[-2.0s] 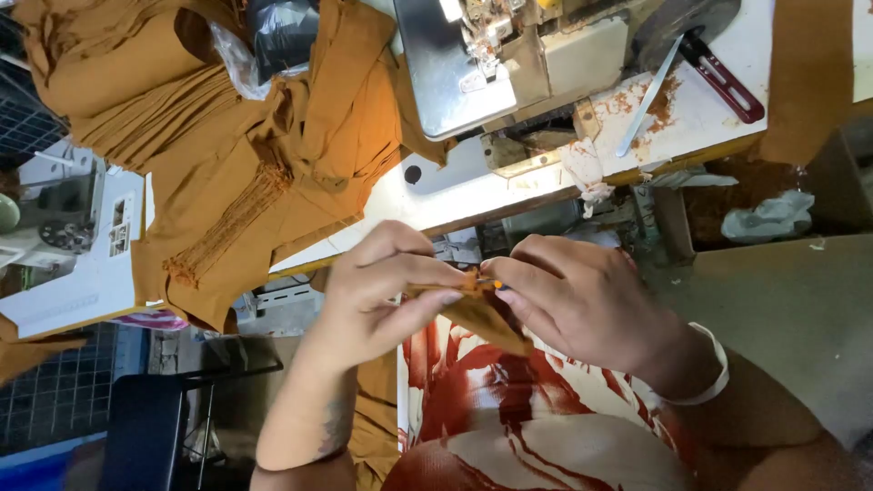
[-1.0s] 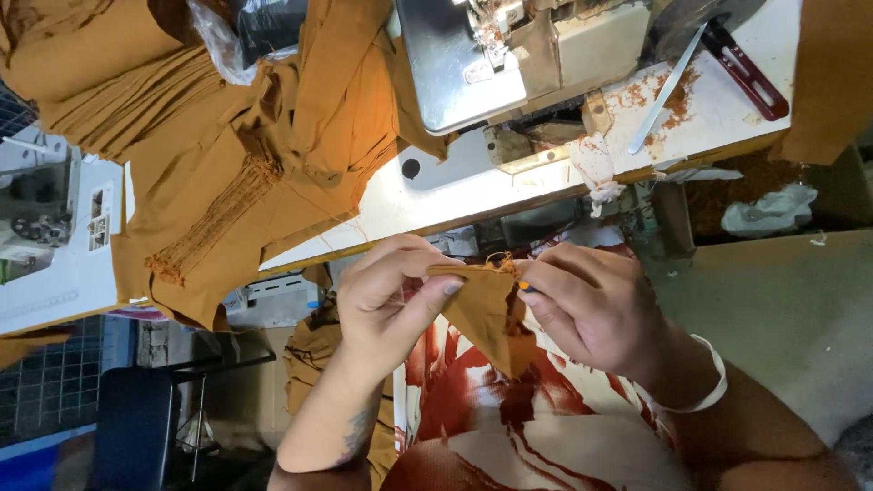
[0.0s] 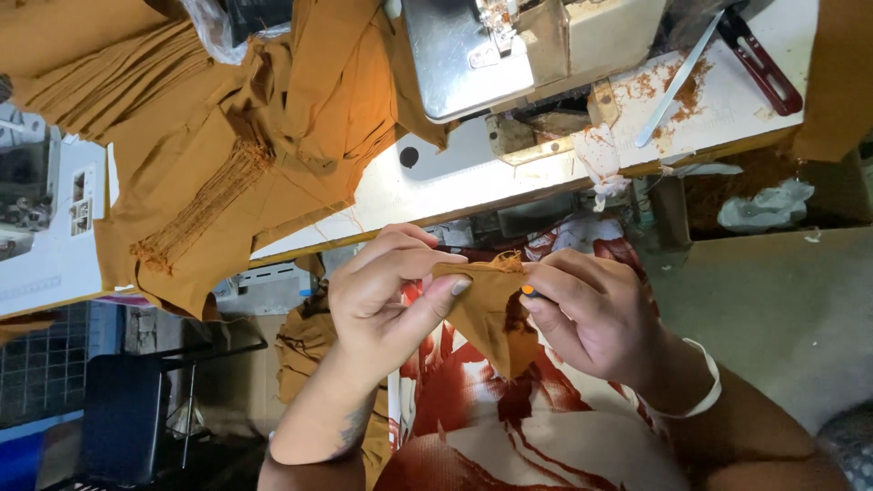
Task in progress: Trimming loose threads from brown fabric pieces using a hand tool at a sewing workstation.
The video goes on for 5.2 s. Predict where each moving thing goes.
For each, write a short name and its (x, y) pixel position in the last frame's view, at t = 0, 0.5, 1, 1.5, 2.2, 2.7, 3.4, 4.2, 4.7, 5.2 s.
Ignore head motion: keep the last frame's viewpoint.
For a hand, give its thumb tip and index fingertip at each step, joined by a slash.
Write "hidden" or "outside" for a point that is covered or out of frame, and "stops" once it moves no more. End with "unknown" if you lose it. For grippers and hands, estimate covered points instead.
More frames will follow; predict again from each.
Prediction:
thin metal tool with black and orange handle: (531, 291) (519, 288) (512, 263) (461, 280) (459, 279) (443, 274) (441, 261) (243, 109) (247, 85) (282, 138)
brown fabric strip: (491, 314) (479, 303) (456, 350) (409, 278) (407, 323) (399, 335) (393, 312) (311, 235) (197, 196) (226, 187)
left hand: (465, 276)/(459, 267) (452, 270)/(445, 264) (377, 460)/(388, 454) (378, 297)/(356, 246) (355, 283)/(359, 296) (349, 274)/(357, 301) (332, 276)/(352, 292) (349, 307)/(362, 296) (156, 243)/(180, 261) (182, 210)/(181, 224)
right hand: (538, 300)/(516, 273) (520, 297)/(506, 277) (501, 275)/(495, 259) (460, 291)/(445, 258) (458, 294)/(456, 263) (443, 289)/(440, 261) (429, 275)/(438, 253) (243, 138)/(254, 117) (238, 111)/(230, 84) (283, 143)/(266, 138)

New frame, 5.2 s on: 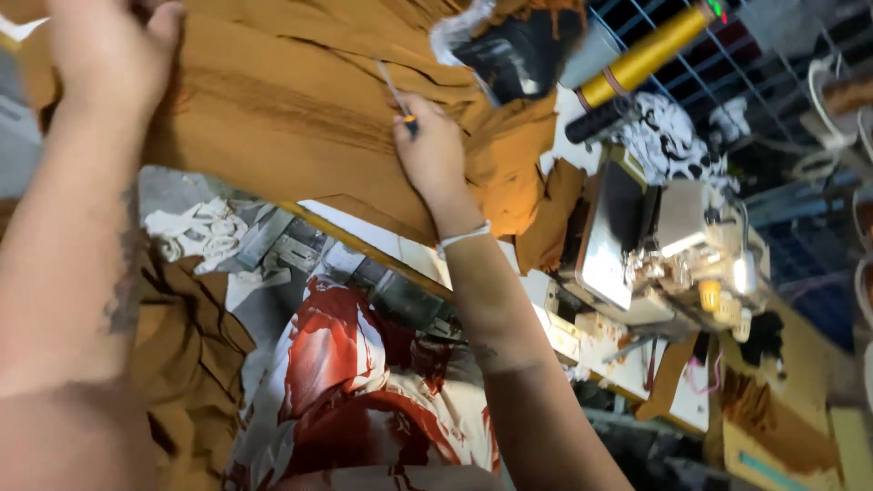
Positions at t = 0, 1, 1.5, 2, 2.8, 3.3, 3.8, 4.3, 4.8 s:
thin metal tool with black and orange handle: (406, 117) (642, 328) (570, 400) (592, 406) (581, 400) (566, 398) (567, 400) (569, 402) (554, 361)
brown fabric strip: hidden (597, 278) (586, 362) (608, 376) (574, 392) (569, 395) (568, 398) (578, 367) (544, 414)
left hand: (174, 5)/(150, 12) (578, 305)/(579, 298) (613, 313)/(619, 308) (618, 345)/(626, 327) (584, 375)/(575, 363) (595, 373)/(590, 368) (595, 371)/(593, 373) (609, 362)/(604, 361) (534, 464)/(535, 471)
right hand: (402, 119)/(393, 100) (604, 312)/(640, 288) (571, 412)/(566, 388) (592, 412)/(590, 389) (583, 408)/(578, 385) (568, 400)/(560, 386) (569, 401)/(557, 393) (564, 400)/(558, 391) (552, 364)/(546, 349)

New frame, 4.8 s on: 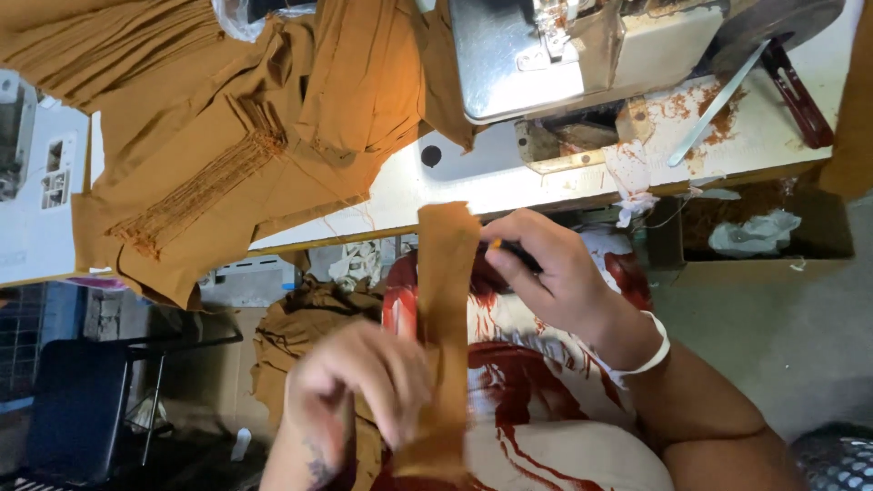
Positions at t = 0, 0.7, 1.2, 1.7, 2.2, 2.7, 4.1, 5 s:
thin metal tool with black and orange handle: (501, 245) (485, 283) (471, 293) (468, 282) (355, 217) (260, 41) (273, 141) (653, 260)
brown fabric strip: (443, 334) (449, 294) (442, 300) (424, 295) (343, 295) (172, 168) (207, 143) hidden
left hand: (342, 422)/(384, 419) (437, 276)/(429, 258) (444, 281)/(425, 270) (414, 269)/(398, 259) (355, 312)/(346, 278) (104, 225)/(96, 221) (196, 172)/(171, 155) (436, 130)/(436, 118)
right hand: (495, 252)/(481, 239) (487, 287)/(475, 273) (470, 298)/(456, 283) (447, 294)/(453, 273) (326, 268)/(351, 237) (241, 73)/(248, 53) (297, 146)/(250, 123) (622, 247)/(609, 231)

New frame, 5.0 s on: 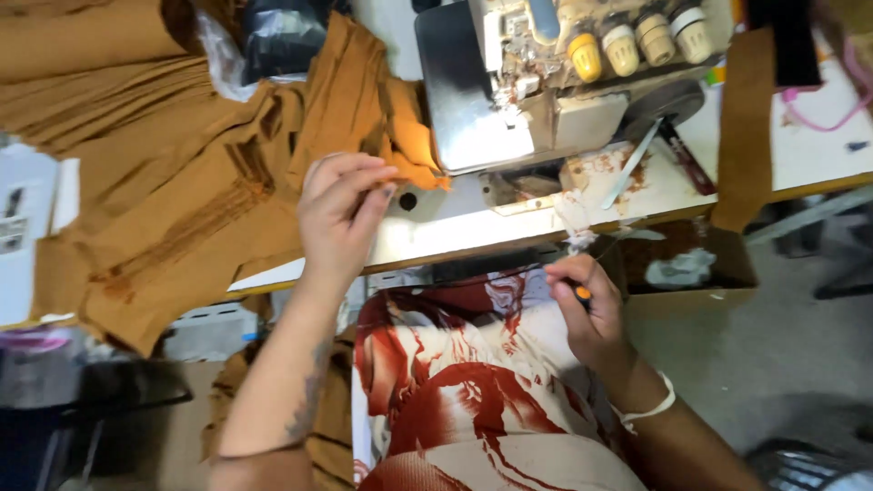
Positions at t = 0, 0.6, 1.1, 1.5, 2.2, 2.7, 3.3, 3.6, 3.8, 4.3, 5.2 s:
thin metal tool with black and orange handle: (580, 291) (405, 189) (338, 42) (351, 56) (400, 19) (396, 36) (393, 41) (372, 217) (425, 294) (469, 290) (400, 306)
brown fabric strip: (413, 166) (335, 199) (273, 223) (344, 153) (409, 133) (389, 135) (388, 124) stops
brown fabric strip: hidden hidden hidden hidden hidden (310, 134) (290, 82) (296, 216) (309, 323) (361, 348) (337, 297)
left hand: (394, 183)/(394, 173) (321, 204)/(293, 214) (194, 197)/(170, 192) (263, 77)/(249, 87) (303, 99)/(294, 84) (310, 128)/(309, 137) (231, 103)/(227, 73) (254, 211)/(255, 197) (206, 307)/(203, 301) (268, 351)/(284, 369) (337, 295)/(308, 253)
right hand: (554, 280)/(544, 267) (379, 195)/(386, 191) (324, 48)/(314, 5) (303, 86)/(332, 88) (375, 23)/(376, 12) (375, 34)/(377, 17) (369, 52)/(361, 15) (340, 237)/(342, 221) (399, 314)/(408, 309) (455, 317)/(451, 296) (416, 324)/(391, 295)

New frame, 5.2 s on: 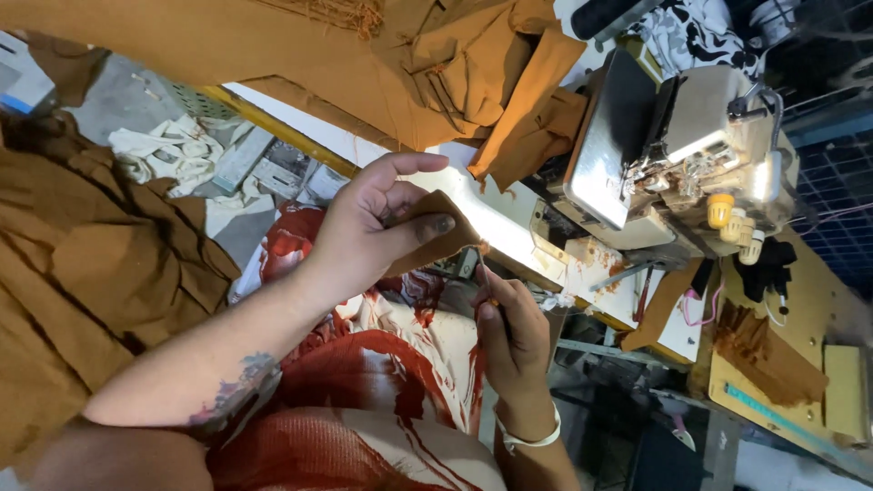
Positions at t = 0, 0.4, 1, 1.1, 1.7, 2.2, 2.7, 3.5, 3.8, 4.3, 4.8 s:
thin metal tool with black and orange handle: (484, 280) (488, 283) (492, 287) (490, 287) (482, 304) (466, 301) (467, 292) (470, 275) (465, 279) (465, 273) (512, 235)
brown fabric strip: (443, 232) (454, 238) (454, 243) (458, 248) (449, 289) (453, 283) (405, 236) (434, 249) (433, 273) (419, 268) (416, 273)
left hand: (447, 231)/(445, 166) (462, 242)/(462, 176) (474, 249)/(472, 183) (471, 253)/(471, 191) (476, 254)/(469, 262) (467, 251)/(452, 267) (525, 377)/(518, 375) (443, 227)/(439, 226) (442, 240)/(436, 251) (434, 225)/(430, 225) (406, 258)/(402, 218)
right hand: (488, 305)/(482, 265) (490, 304)/(483, 266) (496, 306)/(489, 269) (493, 305)/(487, 270) (470, 308)/(471, 286) (462, 309)/(457, 303) (441, 317)/(430, 323) (457, 280)/(460, 264) (455, 286)/(457, 267) (445, 271)/(450, 261) (439, 226)/(451, 216)

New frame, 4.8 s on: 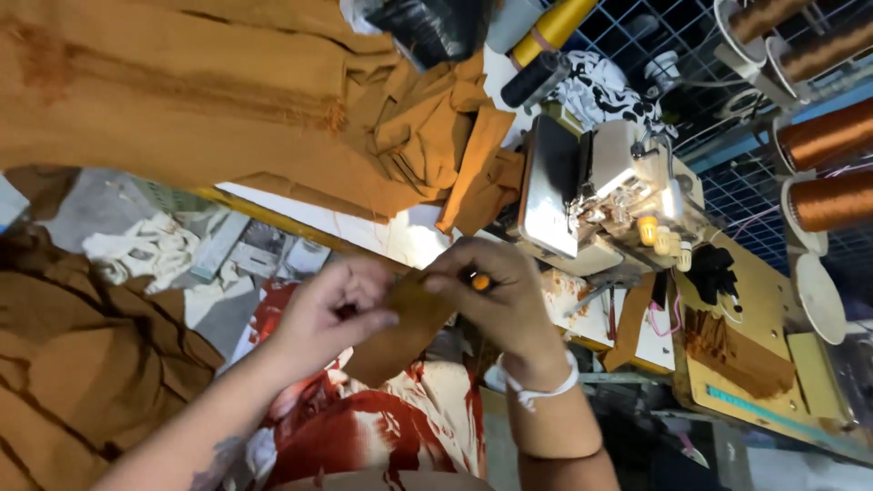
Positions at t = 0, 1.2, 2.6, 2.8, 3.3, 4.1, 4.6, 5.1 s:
thin metal tool with black and orange handle: (479, 281) (333, 86) (461, 385) (514, 385) (581, 408) (485, 109) (490, 100) (515, 91)
brown fabric strip: (402, 327) (200, 26) hidden hidden hidden hidden hidden hidden
brown fabric strip: hidden hidden (557, 57) (575, 191) (555, 402) (449, 120) (462, 120) (474, 107)
left hand: (391, 316)/(383, 281) (43, 7)/outside outside (589, 144)/(607, 134) (563, 377)/(563, 326) (375, 25)/(359, 28) (433, 132)/(425, 125) (472, 43)/(457, 42)
right hand: (417, 283)/(426, 273) (339, 94)/(319, 76) (447, 378)/(439, 368) (492, 373)/(488, 362) (556, 383)/(565, 374) (508, 136)/(505, 105) (500, 125)/(506, 107) (510, 104)/(509, 119)

